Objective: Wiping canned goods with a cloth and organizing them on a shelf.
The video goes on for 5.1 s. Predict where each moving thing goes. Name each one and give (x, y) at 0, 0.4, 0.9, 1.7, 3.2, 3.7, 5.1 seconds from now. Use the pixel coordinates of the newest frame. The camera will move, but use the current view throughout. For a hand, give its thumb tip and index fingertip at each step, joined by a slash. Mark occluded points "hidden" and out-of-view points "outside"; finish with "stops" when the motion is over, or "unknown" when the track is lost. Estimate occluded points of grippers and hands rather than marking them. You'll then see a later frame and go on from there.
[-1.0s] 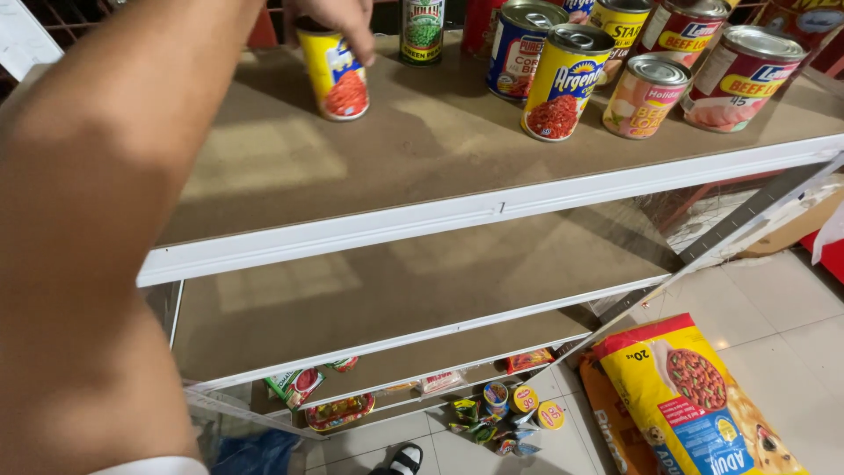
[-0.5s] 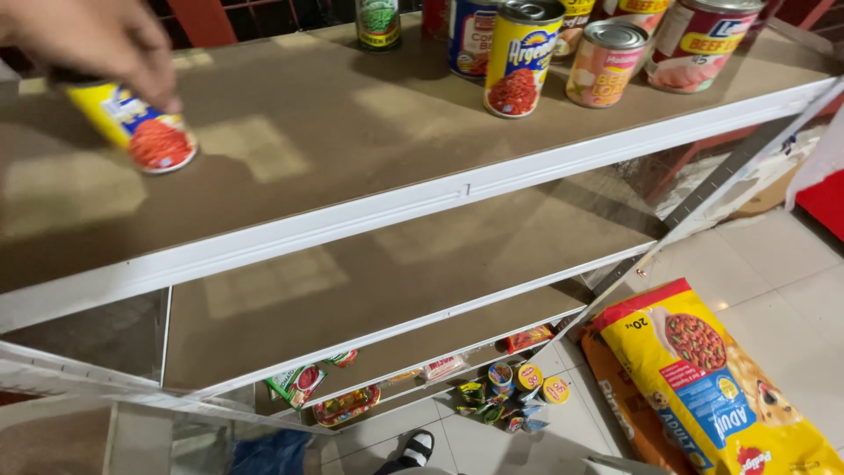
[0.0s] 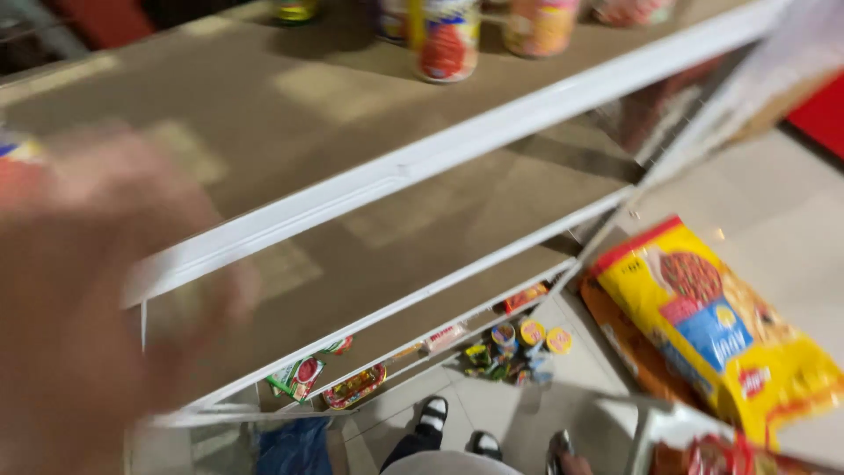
grey and white cloth: hidden outside outside outside (583, 333) (590, 329) (546, 311)
left hand: (217, 375)/(213, 327) (603, 471)/(613, 452) outside outside (541, 306)/(566, 317) (543, 312)/(576, 317) (517, 299)/(529, 287)

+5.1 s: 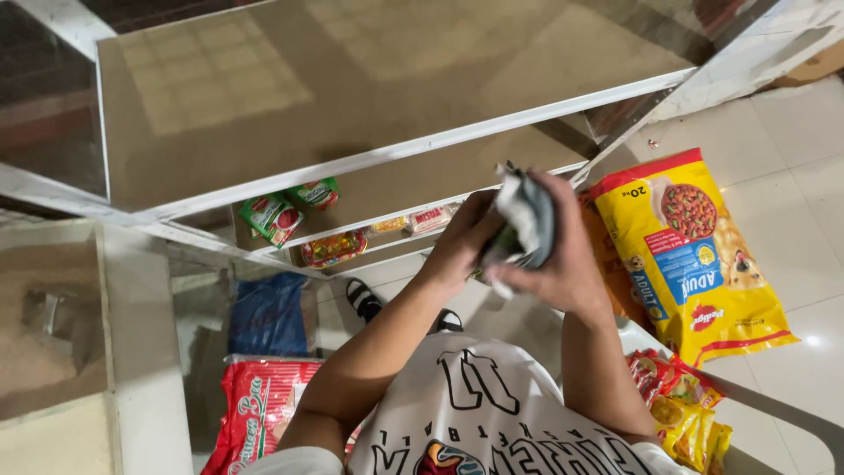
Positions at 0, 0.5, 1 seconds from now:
grey and white cloth: (524, 222) (552, 226) (547, 240)
left hand: (497, 206)/(514, 196) (513, 201)/(544, 202) (505, 200)/(555, 207)
right hand: (507, 235)/(552, 165) (517, 260)/(571, 184) (510, 291)/(561, 204)

